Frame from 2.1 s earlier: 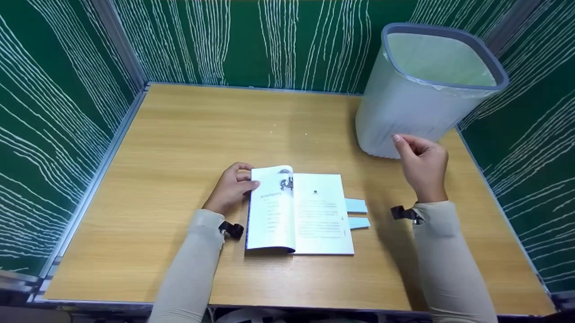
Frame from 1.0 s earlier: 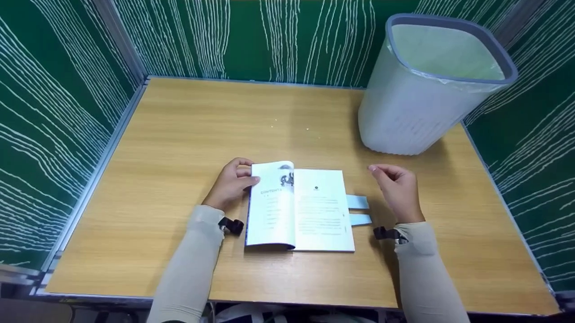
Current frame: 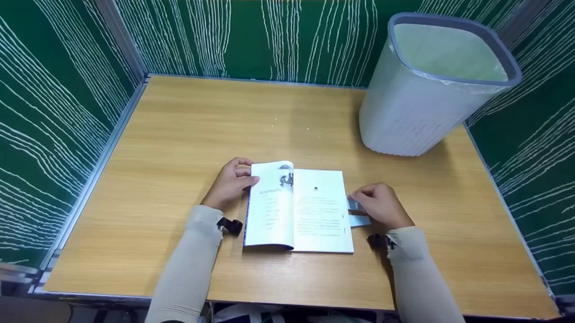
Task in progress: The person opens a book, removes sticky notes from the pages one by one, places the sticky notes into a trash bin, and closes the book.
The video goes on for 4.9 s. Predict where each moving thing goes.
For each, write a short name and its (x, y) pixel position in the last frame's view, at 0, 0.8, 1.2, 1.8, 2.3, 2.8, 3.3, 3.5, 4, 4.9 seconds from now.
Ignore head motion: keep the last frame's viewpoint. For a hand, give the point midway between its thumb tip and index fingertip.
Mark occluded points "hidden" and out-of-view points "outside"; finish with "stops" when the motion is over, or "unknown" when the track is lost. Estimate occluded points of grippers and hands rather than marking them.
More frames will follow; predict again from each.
yellow-green square sticky note: hidden hidden (313, 217) (313, 217) (313, 217) (317, 215) (312, 210) (312, 208) (318, 202) (326, 196)
right hand: (363, 194) (355, 192) (327, 202) (294, 215) (315, 222) (325, 221) (327, 212) (331, 208) (339, 199) (348, 193)

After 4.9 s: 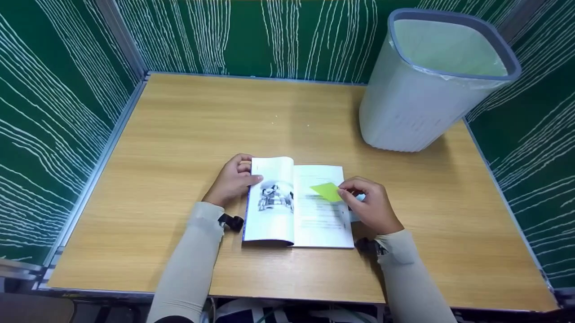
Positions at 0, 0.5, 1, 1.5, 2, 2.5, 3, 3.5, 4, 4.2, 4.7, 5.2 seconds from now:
yellow-green square sticky note: (327, 191) (333, 189) (337, 184) (336, 181) (334, 178) (337, 171) (343, 165) (349, 155) (357, 148) (360, 146) (366, 138) (372, 130)
right hand: (349, 188) (356, 185) (360, 180) (361, 178) (360, 176) (364, 171) (373, 163) (378, 154) (386, 148) (389, 146) (395, 138) (400, 129)

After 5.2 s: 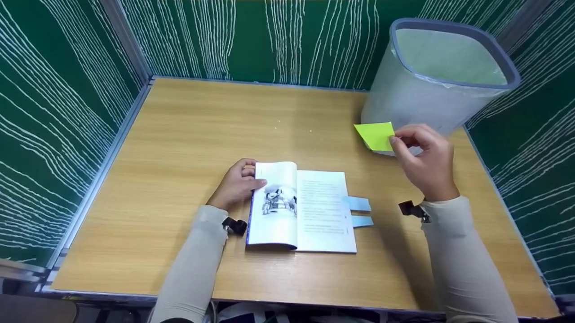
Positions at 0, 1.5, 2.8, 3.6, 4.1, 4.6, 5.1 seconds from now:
yellow-green square sticky note: (376, 136) (389, 114) (413, 84) (422, 70) (428, 64) (439, 55) (441, 49)
right hand: (402, 135) (416, 111) (441, 81) (450, 64) (461, 55) (477, 41) (471, 43)

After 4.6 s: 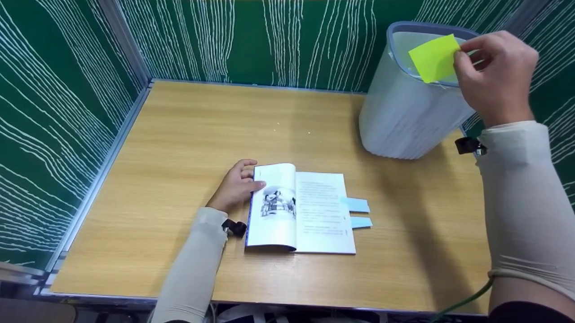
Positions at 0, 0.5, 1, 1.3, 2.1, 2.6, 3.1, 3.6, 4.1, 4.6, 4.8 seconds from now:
yellow-green square sticky note: (435, 58) (437, 52) (426, 64) (424, 66) hidden hidden hidden hidden hidden hidden hidden
right hand: (471, 45) (465, 46) (455, 59) (451, 63) (450, 67) (450, 68) (449, 68) (461, 68) (426, 135) (384, 173) (375, 180)

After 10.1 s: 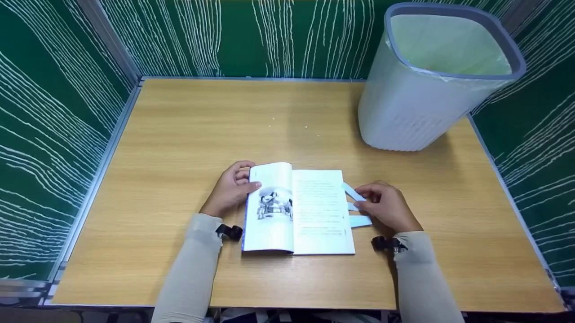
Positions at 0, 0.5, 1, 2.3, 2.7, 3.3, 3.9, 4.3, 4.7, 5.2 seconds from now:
light blue sticky note strip: (353, 192) (351, 195) (354, 192) (368, 175) (378, 159) (387, 144) (391, 132) (394, 122) (396, 115) (397, 104)
right hand: (366, 197) (369, 198) (371, 193) (384, 173) (395, 158) (405, 142) (410, 130) (413, 121) (416, 113) (420, 105)

